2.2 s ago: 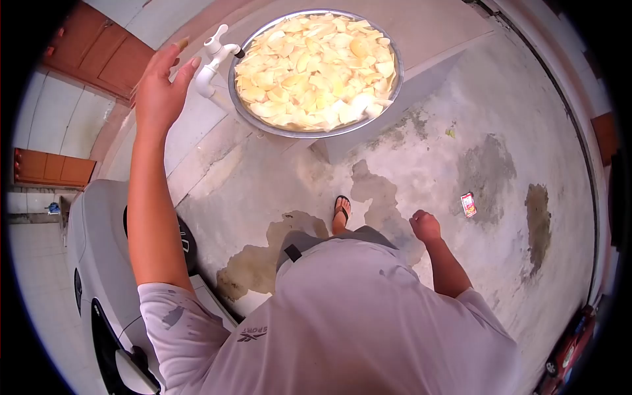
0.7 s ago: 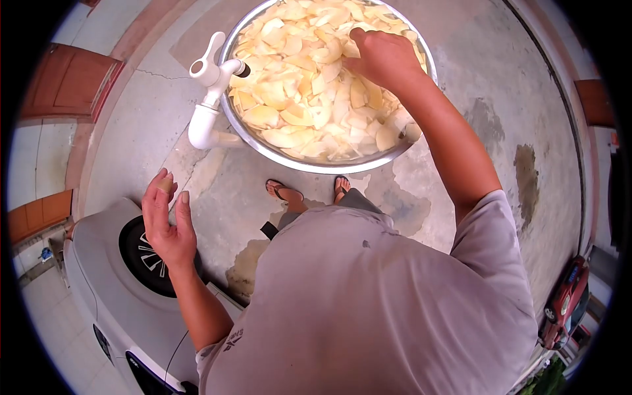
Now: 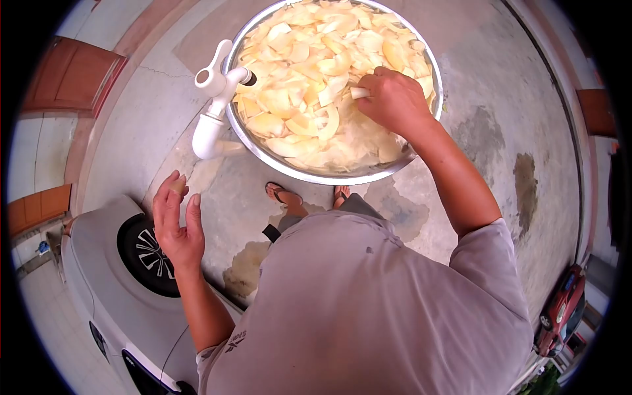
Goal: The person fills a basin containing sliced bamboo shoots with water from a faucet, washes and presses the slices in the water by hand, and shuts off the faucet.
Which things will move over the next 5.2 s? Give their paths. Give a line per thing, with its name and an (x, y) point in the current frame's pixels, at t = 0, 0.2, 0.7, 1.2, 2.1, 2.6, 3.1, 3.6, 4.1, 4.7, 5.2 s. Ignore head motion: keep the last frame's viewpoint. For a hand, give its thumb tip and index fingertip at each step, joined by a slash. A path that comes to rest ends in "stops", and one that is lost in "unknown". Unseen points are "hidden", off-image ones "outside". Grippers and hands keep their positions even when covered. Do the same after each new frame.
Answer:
wide ragged bamboo shoot slice: (359, 93) (361, 80) (375, 78) (396, 142) (384, 159) hidden hidden hidden hidden hidden hidden
thin bamboo shoot slice: hidden hidden hidden hidden hidden hidden hidden hidden (349, 123) (363, 118) (377, 181)
left hand: (192, 196)/(183, 178) (194, 195)/(185, 177) (201, 191)/(195, 172) (226, 220)/(223, 204) (240, 229)/(235, 212) (246, 228)/(240, 212) (253, 235)/(245, 220) (259, 239)/(251, 223) (261, 236)/(253, 220) stops
right hand: (365, 99)/(364, 89) (362, 92)/(370, 81) (375, 89)/(379, 93) (402, 158)/(401, 123) (383, 152)/(376, 122) (358, 112)/(362, 100) (345, 124)/(348, 122) (346, 155)/(352, 149) (361, 122)/(358, 121) (377, 112)/(369, 114) (392, 192)/(389, 173)

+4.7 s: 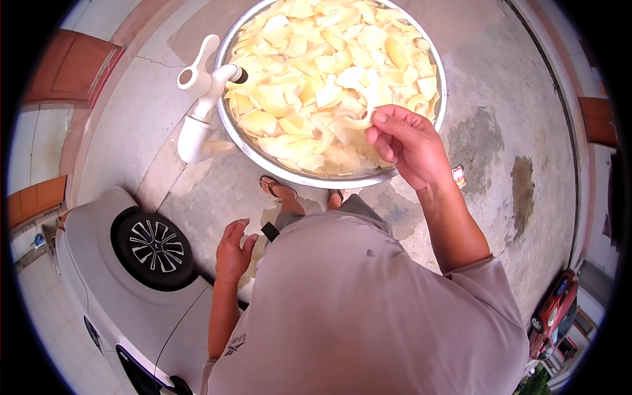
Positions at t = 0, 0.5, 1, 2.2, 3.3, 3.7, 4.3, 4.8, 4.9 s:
thin bamboo shoot slice: (362, 121) (376, 209) (382, 375) (392, 156) hidden hidden hidden hidden hidden
left hand: (255, 238)/(248, 221) (256, 239)/(248, 223) (258, 240)/(250, 223) (261, 242)/(253, 226) (252, 244)/(243, 230) (186, 225)/(180, 211) (133, 165)/(133, 151) (133, 137)/(138, 123) (132, 126)/(138, 112)
right hand: (378, 116)/(369, 117) (392, 220)/(390, 202) (375, 363)/(380, 384) (396, 152)/(397, 146) (329, 129)/(342, 111) (159, 87)/(193, 38) (171, 73)/(193, 49) (167, 73)/(180, 52) (167, 74)/(178, 52)

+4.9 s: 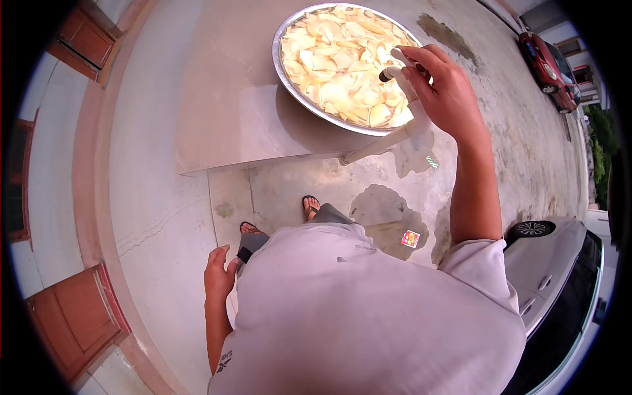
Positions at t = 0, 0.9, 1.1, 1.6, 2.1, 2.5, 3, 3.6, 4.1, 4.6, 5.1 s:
pile of sliced bamboo shoots: (348, 67) (348, 67) (348, 67) (348, 67) (356, 61) (358, 59) (357, 62) (359, 62) (360, 61) (360, 55) (362, 61)
left hand: (236, 260)/(227, 245) (183, 242)/(180, 228) (180, 232)/(186, 230) (183, 228)/(190, 228) (184, 226)/(191, 228) (185, 229)/(192, 227) (188, 232)/(196, 231) (187, 238)/(195, 239) (194, 243)/(193, 236) (191, 243)/(197, 246) (186, 239)/(192, 236)
right hand: (409, 70)/(405, 55) (338, 155)/(348, 139) (341, 135)/(354, 124) (335, 123)/(347, 115) (316, 97)/(326, 91) (311, 78)/(326, 64) (313, 84)/(316, 69) (296, 64)/(293, 48) (305, 69)/(306, 62) (317, 71)/(323, 48) (323, 56)/(325, 48)

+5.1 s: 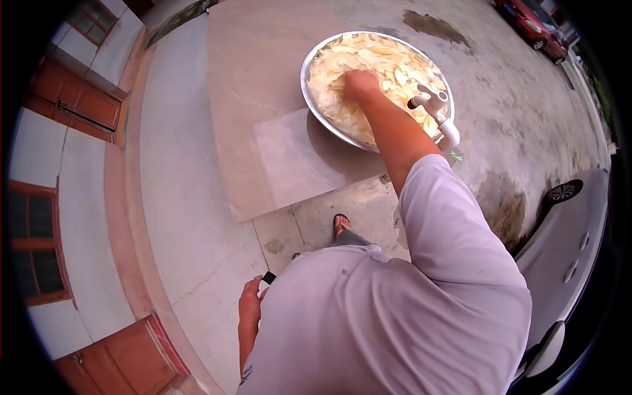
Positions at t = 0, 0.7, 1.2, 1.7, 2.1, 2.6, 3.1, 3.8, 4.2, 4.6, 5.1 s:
pile of sliced bamboo shoots: (377, 84) (377, 85) (374, 89) (372, 91) (373, 88) (376, 86) (372, 91) (377, 90) (378, 91) (378, 100) (378, 87)
left hand: (259, 282)/(263, 278) (260, 283)/(262, 280) (260, 288)/(263, 286) (261, 284)/(262, 280) (261, 286)/(264, 281) (267, 289)/(265, 277) (265, 285)/(267, 286) (256, 283)/(261, 281) (265, 288)/(264, 279) (268, 287)/(262, 273) (332, 275)/(325, 263)
right hand: (348, 92)/(347, 83) (346, 105)/(345, 80) (348, 83)/(356, 73) (358, 84)/(367, 78) (362, 136)/(361, 105) (358, 108)/(357, 95) (355, 78)/(365, 76) (375, 127)/(378, 117) (367, 115)/(366, 110) (420, 49)/(428, 41) (413, 136)/(403, 102)

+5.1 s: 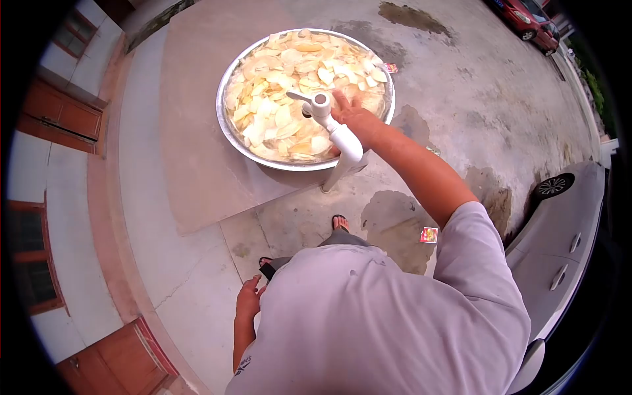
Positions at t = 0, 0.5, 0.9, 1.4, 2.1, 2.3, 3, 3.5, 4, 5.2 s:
left hand: (265, 289)/(259, 277) (283, 289)/(275, 276) (281, 296)/(278, 286) stops
right hand: (334, 144)/(322, 105) (314, 98)/(309, 79) (325, 101)/(319, 78) (315, 117)/(301, 102) (329, 94)/(342, 61) (324, 101)/(342, 66) (315, 74)/(326, 51) (307, 97)/(300, 85) (311, 74)/(305, 41) (316, 78)/(319, 63)

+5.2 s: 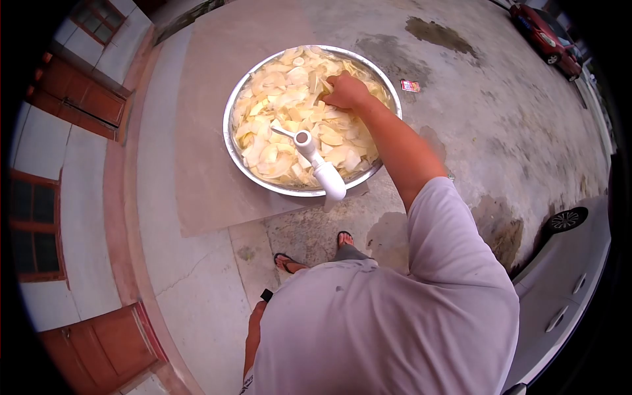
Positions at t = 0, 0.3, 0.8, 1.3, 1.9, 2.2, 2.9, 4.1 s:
right hand: (321, 100)/(327, 83) (328, 100)/(319, 90) (310, 125)/(319, 92) (330, 81)/(341, 65) (309, 139)/(297, 119) (341, 93)/(348, 71) (314, 114)/(310, 94) (336, 136)/(346, 105)

